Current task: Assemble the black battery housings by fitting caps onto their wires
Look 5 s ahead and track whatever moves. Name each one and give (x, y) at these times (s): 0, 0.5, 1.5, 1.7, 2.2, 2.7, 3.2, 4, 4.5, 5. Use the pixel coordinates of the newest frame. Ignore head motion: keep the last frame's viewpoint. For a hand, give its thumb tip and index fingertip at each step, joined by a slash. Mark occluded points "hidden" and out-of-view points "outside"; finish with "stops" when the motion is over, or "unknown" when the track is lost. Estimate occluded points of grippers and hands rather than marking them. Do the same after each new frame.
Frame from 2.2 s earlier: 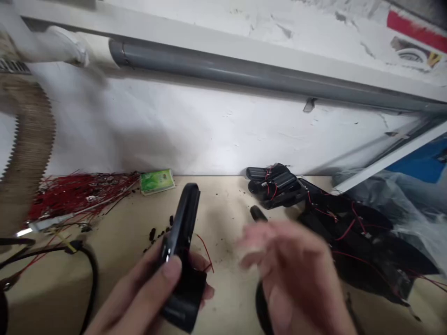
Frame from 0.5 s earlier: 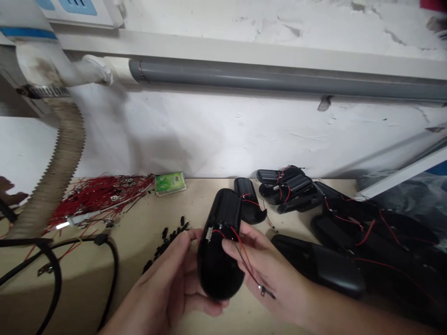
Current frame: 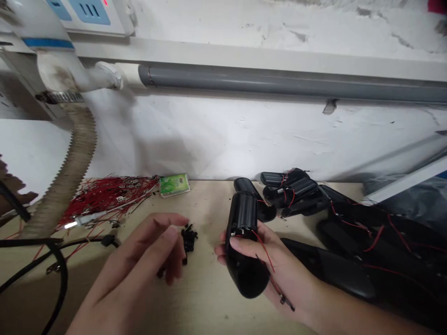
black battery housing with red wires: (245, 245) (244, 253) (244, 252) (244, 251) (245, 251) (245, 250) (246, 250) (239, 260) (239, 259) hidden
small black cap: hidden hidden hidden hidden hidden (207, 244) (212, 244) (221, 245) (220, 246) hidden
left hand: (173, 237)/(182, 226) (186, 216)/(192, 218) (181, 215)/(187, 209) (181, 213)/(188, 210) unknown
right hand: (232, 241)/(229, 230) (229, 253)/(226, 235) (228, 248)/(227, 235) (229, 248)/(227, 235) (229, 249)/(226, 235) (231, 247)/(226, 235) (232, 246)/(228, 236) (223, 259)/(221, 234) (221, 261)/(222, 236) unknown

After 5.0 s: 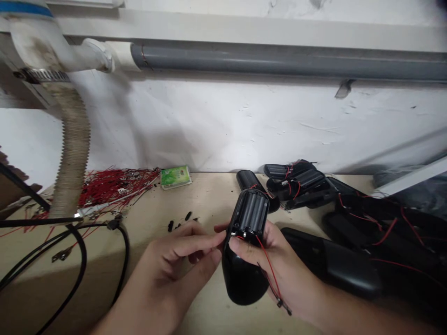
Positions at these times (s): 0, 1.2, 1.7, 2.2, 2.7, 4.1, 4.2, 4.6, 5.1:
black battery housing with red wires: hidden (256, 268) (253, 279) (248, 281) (249, 280) (242, 263) (244, 267) (244, 268) (245, 277)
left hand: (226, 251)/(239, 246) (237, 268)/(250, 231) (227, 292)/(222, 200) (231, 316)/(232, 215) (232, 298)/(235, 213) (228, 258)/(245, 241) (228, 262)/(247, 249) (231, 255)/(244, 254) (232, 257)/(230, 283)

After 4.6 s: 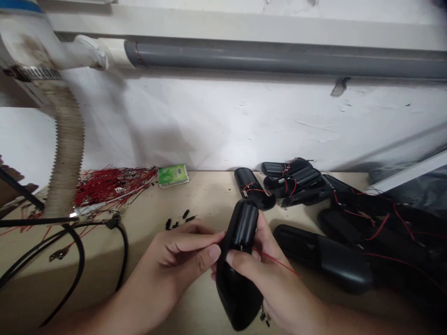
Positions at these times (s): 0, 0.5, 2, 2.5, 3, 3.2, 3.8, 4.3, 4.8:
black battery housing with red wires: (240, 263) (241, 273) hidden (241, 284) (242, 273) (245, 270) (236, 258) (238, 258) (234, 253)
left hand: (227, 251)/(240, 250) (228, 253)/(226, 278) unknown
right hand: (225, 248)/(235, 215) (214, 320)/(227, 216) unknown

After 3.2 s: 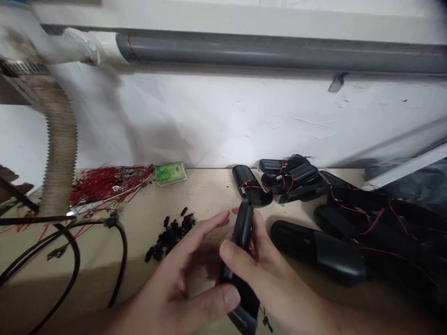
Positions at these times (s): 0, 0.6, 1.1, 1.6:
black battery housing with red wires: (241, 265) (233, 254) (235, 254) (230, 249)
left hand: (231, 295)/(228, 220) (215, 241)/(228, 214) (220, 241)/(229, 216) (217, 235)/(225, 224)
right hand: (217, 243)/(221, 221) (221, 235)/(231, 213) (221, 239)/(231, 213) (224, 234)/(232, 203)

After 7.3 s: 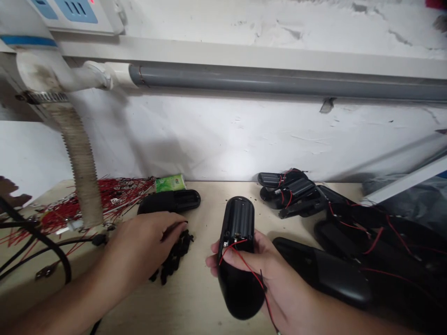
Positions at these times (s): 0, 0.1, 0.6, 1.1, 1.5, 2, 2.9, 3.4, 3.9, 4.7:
black battery housing with red wires: (240, 257) (241, 259) (240, 260) (239, 259) (236, 262) (235, 264) (234, 268) (241, 271) (232, 281) (228, 281)
small black cap: hidden (192, 223) (199, 241) (205, 245) (214, 248) (215, 250) (215, 252) hidden hidden hidden
right hand: (227, 254)/(227, 236) (227, 253)/(228, 238) (225, 257)/(226, 238) (223, 259)/(223, 236) (219, 264)/(223, 242) (225, 267)/(227, 245) (220, 268)/(225, 249) (225, 279)/(222, 241) unknown

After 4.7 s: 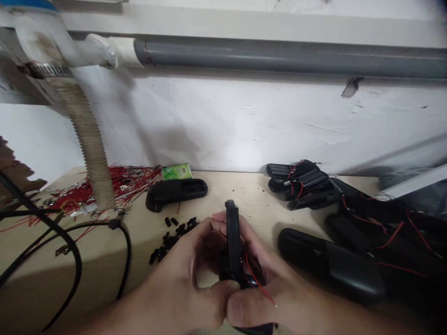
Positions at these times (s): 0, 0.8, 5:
black battery housing with red wires: (237, 267) (238, 260) (165, 170)
black battery housing with red wires: (332, 265) (332, 265) (245, 244)
left hand: (240, 285)/(243, 240) (247, 279)/(247, 240) unknown
right hand: (231, 324)/(213, 222) (234, 307)/(215, 224) (258, 252)/(235, 222)

